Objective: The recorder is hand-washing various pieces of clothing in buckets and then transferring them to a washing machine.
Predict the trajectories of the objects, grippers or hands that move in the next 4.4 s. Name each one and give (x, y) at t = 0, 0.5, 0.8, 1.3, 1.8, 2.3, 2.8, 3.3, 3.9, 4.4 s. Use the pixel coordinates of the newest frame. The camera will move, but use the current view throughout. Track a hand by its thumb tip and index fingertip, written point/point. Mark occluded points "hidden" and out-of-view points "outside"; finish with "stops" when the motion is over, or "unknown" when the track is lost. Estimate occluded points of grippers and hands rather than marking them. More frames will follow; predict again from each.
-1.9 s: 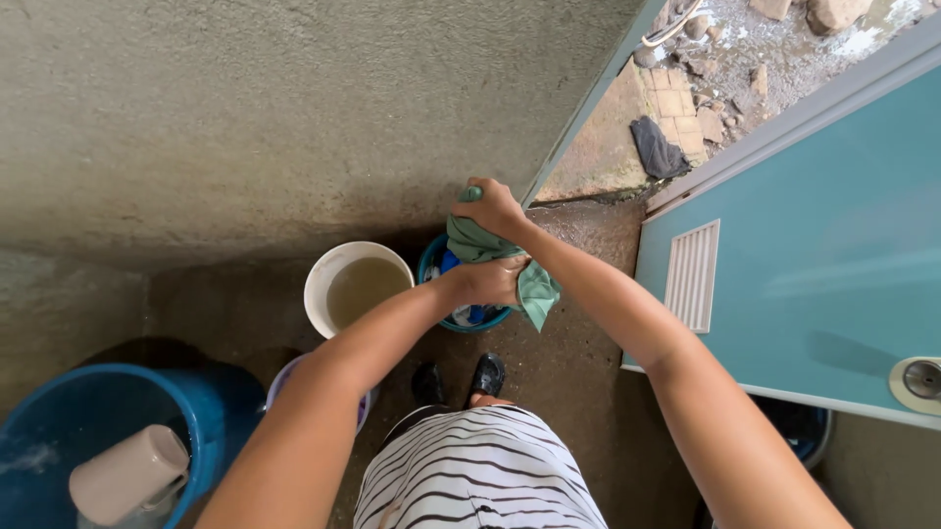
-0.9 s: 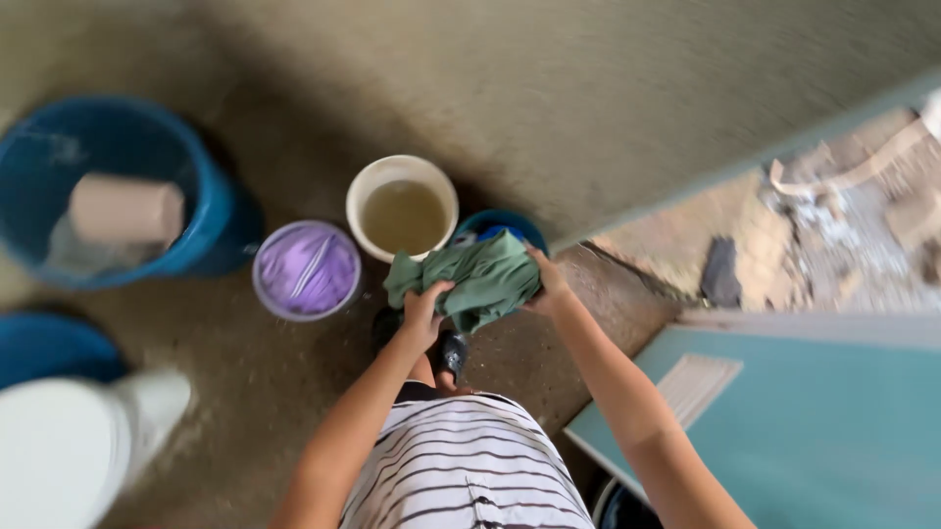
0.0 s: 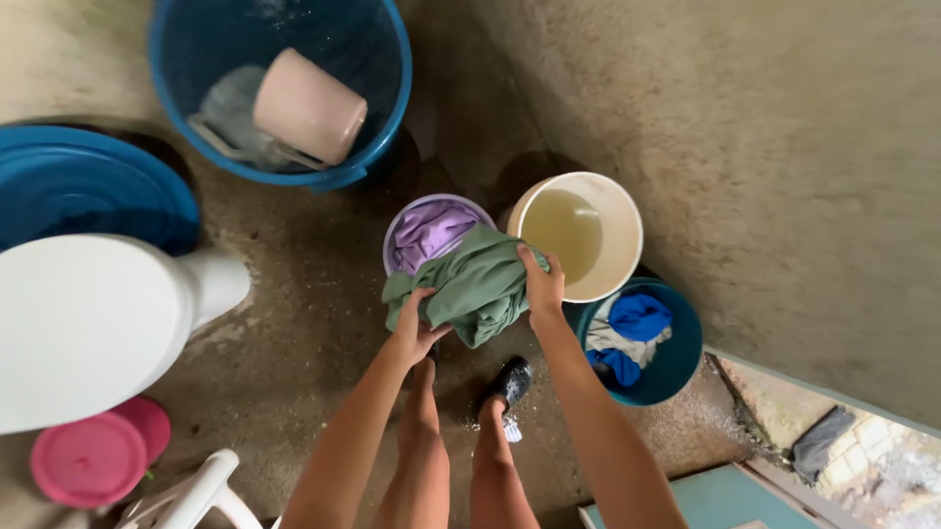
green garment: (470, 285) (444, 240) (450, 246) (445, 244) (455, 244) stops
beige garment: (615, 338) (615, 338) (615, 338) (615, 338) (615, 338) (615, 338) (627, 342) (694, 380) (751, 392) (730, 397)
left hand: (426, 290)/(436, 291) (415, 283)/(408, 264) (423, 282)/(407, 261) (413, 270)/(401, 254) (594, 276)/(608, 270) (631, 346)/(636, 348) (590, 348)/(603, 341) (688, 381)/(682, 369) (731, 364)/(760, 346) (725, 347)/(715, 359)
right hand: (522, 246)/(533, 246) (460, 256)/(476, 229) (456, 257)/(463, 221) (463, 260)/(466, 226) (625, 315)/(642, 289) (697, 424)/(703, 410) (654, 405)/(656, 393) (673, 423)/(686, 407) (797, 415)/(783, 391) (795, 416)/(792, 401)

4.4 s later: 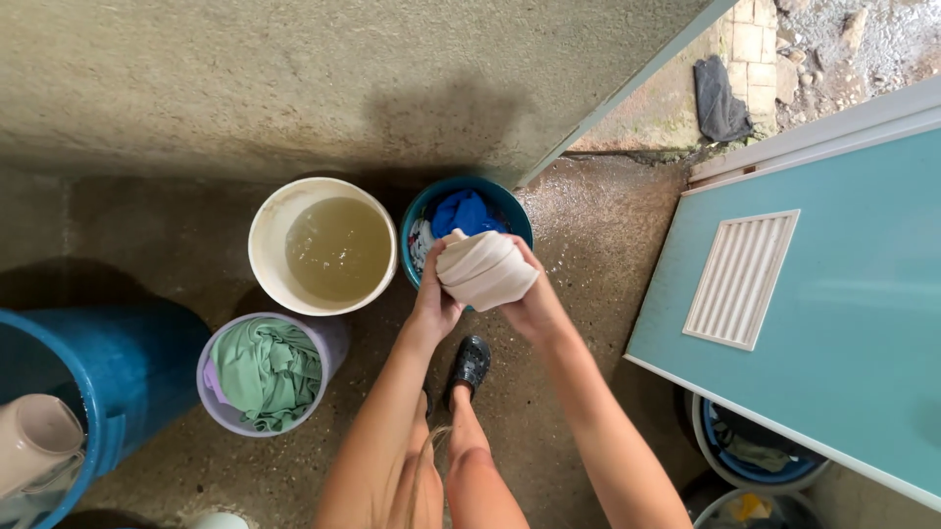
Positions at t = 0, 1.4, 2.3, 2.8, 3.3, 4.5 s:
beige garment: (484, 270) (495, 244) (477, 283) (481, 280) (427, 293) (259, 379)
left hand: (434, 245)/(461, 245) (487, 234)/(464, 195) (514, 333)/(523, 325) (517, 327)/(519, 318) (394, 284)/(390, 278) (251, 417)/(233, 400)
right hand: (504, 249)/(493, 239) (539, 217)/(524, 215) (460, 257)/(461, 245) (470, 247)/(474, 235) (452, 250)/(452, 254) (288, 388)/(283, 360)

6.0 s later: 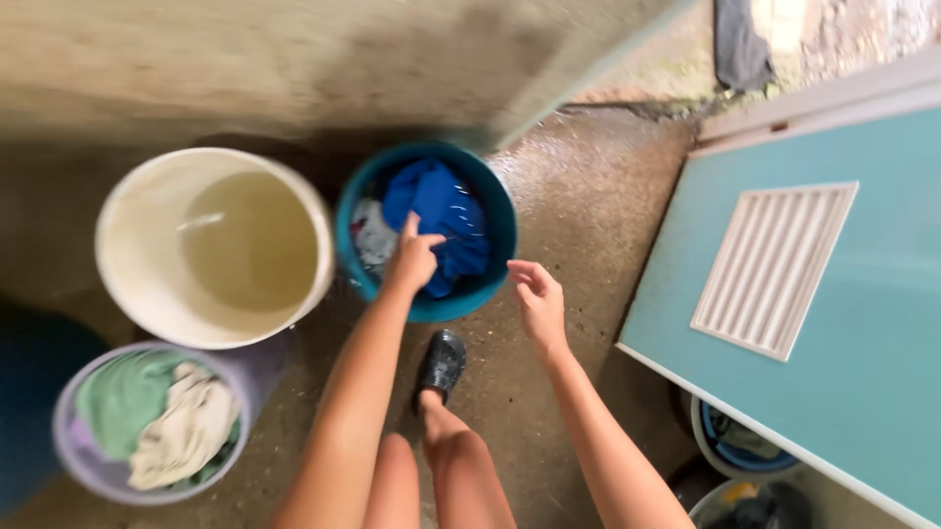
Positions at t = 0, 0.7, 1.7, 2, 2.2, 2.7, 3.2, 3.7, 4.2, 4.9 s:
blue shorts: (438, 220) (441, 267) (443, 308) (437, 309) (448, 291) (452, 327) (460, 304) (481, 312) (477, 326) (568, 352)
left hand: (424, 255)/(445, 238) (406, 265)/(410, 275) (391, 352)/(399, 322) (419, 314)/(425, 282) (421, 303)/(420, 303) (417, 485)/(466, 391) outside/(314, 340) (344, 412)/(347, 327) (304, 461)/(389, 378) (416, 313)/(520, 291)
right hand: (520, 286)/(510, 264) (525, 306)/(510, 279) (467, 351)/(484, 331) (467, 402)/(482, 357) (496, 407)/(521, 282) (394, 438)/(397, 326) (538, 503)/(570, 354) (595, 342)/(544, 304) (645, 327)/(555, 260) (592, 511)/(653, 384)

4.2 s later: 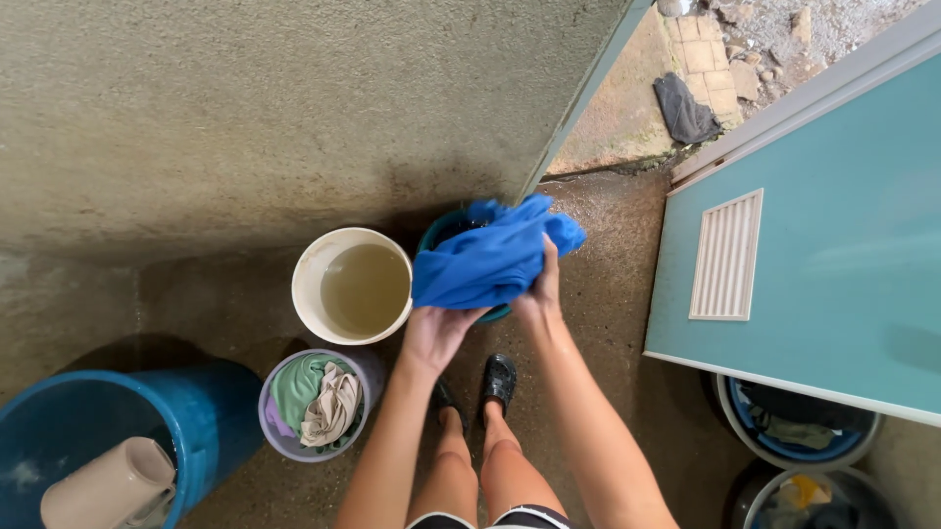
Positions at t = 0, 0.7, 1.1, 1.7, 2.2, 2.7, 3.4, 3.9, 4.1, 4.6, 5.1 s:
blue shorts: (493, 257) (529, 257) (546, 237) (504, 281) (488, 262) (491, 267) (421, 292) (310, 422) (297, 436) (301, 402) (305, 403)
left hand: (436, 278)/(459, 260) (466, 241)/(507, 239) (515, 249)/(501, 214) (544, 339)/(553, 334) (541, 294)/(544, 281) (515, 324)/(512, 324) (375, 320)/(360, 311) (292, 460)/(298, 457) (289, 475)/(297, 472) (286, 464)/(287, 463) (301, 449)/(293, 448)
right hand: (547, 233)/(518, 222) (517, 263)/(538, 237) (590, 209)/(556, 209) (485, 265)/(484, 247) (460, 266)/(461, 261) (486, 254)/(484, 240) (445, 260)/(445, 252) (289, 404)/(302, 382) (270, 420)/(282, 393) (344, 407)/(349, 375) (328, 396)/(326, 360)

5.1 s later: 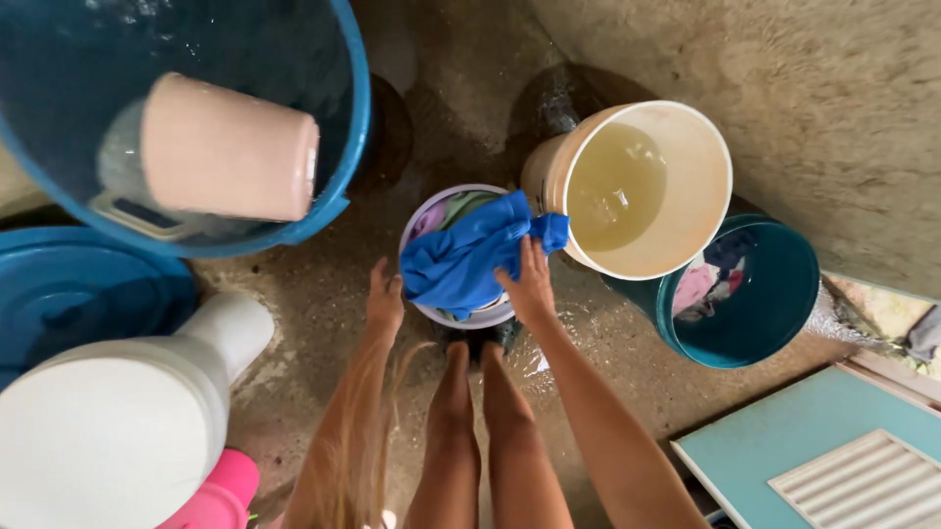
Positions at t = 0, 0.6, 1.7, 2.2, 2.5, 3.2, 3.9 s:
green garment: (466, 206) (466, 206) (641, 353) outside outside outside outside
beige garment: hidden hidden (574, 484) outside outside outside outside
blue shorts: (470, 254) (476, 258) (608, 428) outside outside outside outside
lavender plastic bucket: (468, 257) (470, 257) (580, 412) outside outside outside outside
left hand: (400, 276)/(387, 260) (403, 263)/(400, 254) (534, 358)/(522, 344) outside outside outside outside
right hand: (497, 271)/(529, 234) (544, 255)/(557, 248) (686, 422)/(657, 426) outside outside outside outside

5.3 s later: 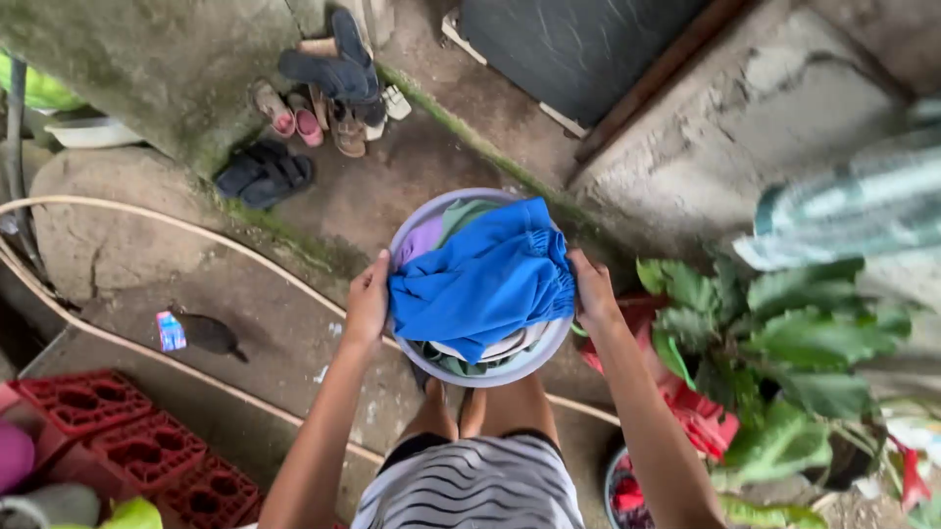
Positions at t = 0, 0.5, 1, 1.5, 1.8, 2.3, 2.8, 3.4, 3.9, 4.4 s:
green garment: (465, 215) (455, 59) (433, 80) (430, 102) (417, 104) stops
beige garment: (497, 348) (479, 190) hidden hidden hidden (414, 93) stops
blue shorts: (482, 281) (460, 136) (441, 143) (431, 154) (428, 141) (424, 136) (442, 66) outside outside outside
lavender plastic bucket: (479, 288) (459, 139) (437, 140) (428, 150) (424, 134) (417, 122) stops
left hand: (383, 257)/(401, 274) (390, 110)/(385, 123) (383, 124)/(378, 133) (382, 125)/(378, 134) (381, 122)/(373, 129) (405, 176)/(395, 174) (442, 99)/(409, 62) outside outside outside
right hand: (568, 254)/(559, 262) (537, 123)/(529, 135) (494, 119)/(489, 134) (478, 143)/(477, 159) (477, 140)/(486, 145) (449, 147)/(455, 138) (439, 48)/(451, 49) outside outside outside

